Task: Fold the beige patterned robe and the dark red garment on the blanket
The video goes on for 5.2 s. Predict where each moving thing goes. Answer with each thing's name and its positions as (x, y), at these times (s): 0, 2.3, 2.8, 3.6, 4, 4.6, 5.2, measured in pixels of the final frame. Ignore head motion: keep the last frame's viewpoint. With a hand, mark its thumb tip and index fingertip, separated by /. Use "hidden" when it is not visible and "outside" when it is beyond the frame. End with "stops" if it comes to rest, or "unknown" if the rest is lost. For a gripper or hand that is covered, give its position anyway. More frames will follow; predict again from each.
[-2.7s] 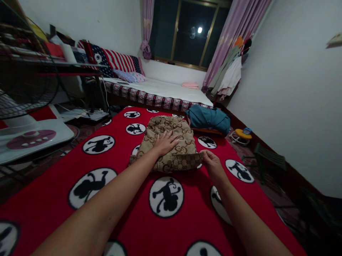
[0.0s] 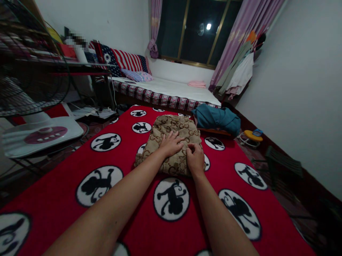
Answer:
beige patterned robe: (172, 146) (179, 142) (177, 130) (183, 164) (178, 163) (183, 165) (183, 166)
left hand: (183, 144)/(184, 138) (157, 158)/(155, 154) (176, 140)/(171, 131) (174, 156)/(177, 147) (162, 147)/(159, 134) (185, 143)/(185, 130) (182, 145)/(181, 138)
right hand: (189, 149)/(188, 146) (141, 140)/(150, 139) (175, 114)/(178, 114) (208, 152)/(208, 141) (203, 143)/(203, 135) (196, 138)/(196, 129) (192, 138)/(189, 128)

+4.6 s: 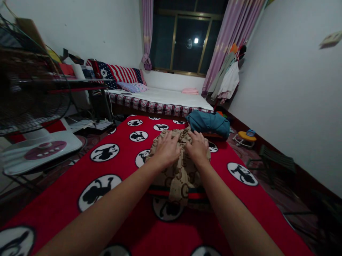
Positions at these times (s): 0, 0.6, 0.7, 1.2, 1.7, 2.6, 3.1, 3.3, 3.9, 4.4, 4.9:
left hand: (179, 148)/(178, 136) (177, 150)/(176, 144) (176, 151)/(176, 144) (177, 149)/(174, 143) (175, 142)/(173, 143) (165, 146)/(165, 135) (164, 142)/(163, 136) (166, 141)/(165, 142) (167, 149)/(162, 139) (173, 170)/(175, 160) (176, 181)/(174, 168)
right hand: (189, 142)/(189, 134) (186, 143)/(183, 133) (183, 141)/(180, 130) (185, 139)/(184, 140) (188, 142)/(188, 138) (192, 142)/(193, 137) (196, 140)/(195, 143) (193, 141)/(193, 141) (189, 150)/(194, 141) (181, 177)/(176, 166) (184, 179)/(179, 174)

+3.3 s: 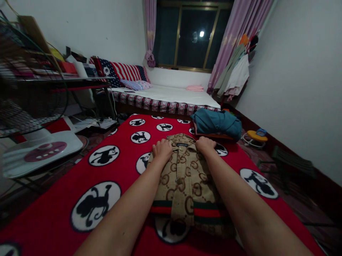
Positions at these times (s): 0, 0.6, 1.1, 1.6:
left hand: (170, 143)/(169, 144) (171, 151)/(165, 140) (178, 179)/(180, 167) (181, 193)/(179, 177)
right hand: (199, 142)/(200, 142) (196, 154)/(201, 143) (187, 188)/(181, 174) (191, 191)/(185, 184)

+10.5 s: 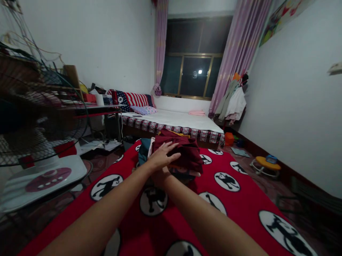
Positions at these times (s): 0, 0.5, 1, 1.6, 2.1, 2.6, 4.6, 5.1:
beige patterned robe: hidden (168, 183) (174, 182) (151, 166) (147, 176) (146, 179) (146, 179) hidden
dark red garment: (181, 146) (177, 149) (176, 149) (167, 132) (158, 144) (152, 147) (151, 161) (161, 194)
stack of folded clothes (teal, yellow, pink): (171, 162) (168, 170) (168, 170) (153, 151) (150, 162) (145, 142) stops
left hand: (178, 156)/(178, 144) (171, 164)/(162, 149) (172, 169)/(159, 156) (156, 145)/(150, 134) (135, 158)/(131, 156) (131, 170)/(132, 169) (141, 184)/(148, 180) (136, 145)/(138, 138)
right hand: (142, 160)/(138, 162) (187, 183)/(194, 172) (181, 183)/(194, 172) (164, 159)/(173, 152) (157, 182)/(161, 172) (161, 159)/(170, 141) unknown

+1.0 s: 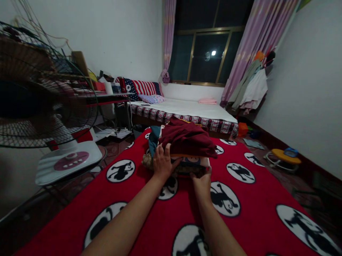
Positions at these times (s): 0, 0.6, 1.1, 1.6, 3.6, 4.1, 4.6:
beige patterned robe: (184, 170) (161, 152) (157, 162) (156, 165) (156, 165) hidden hidden
dark red garment: (187, 137) (177, 119) (168, 132) (162, 134) (161, 148) (172, 180) (176, 202)
stack of folded clothes (teal, yellow, pink): (181, 157) (164, 137) (162, 148) (157, 125) stops
left hand: (182, 157)/(169, 144) (166, 132)/(159, 122) (145, 145)/(141, 143) (142, 156)/(142, 154) (152, 169)/(159, 166) (146, 131)/(148, 124) (162, 158)/(165, 155)
right hand: (191, 171)/(204, 161) (175, 147)/(183, 140) (167, 168)/(171, 159) (172, 146)/(182, 128) unknown

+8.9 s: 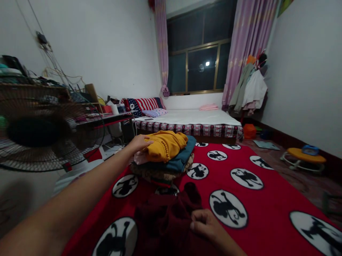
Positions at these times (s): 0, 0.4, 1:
dark red garment: (171, 222) (173, 227) (178, 228)
right hand: (189, 225)/(199, 229) (189, 225)/(199, 229) (197, 185)/(197, 188)

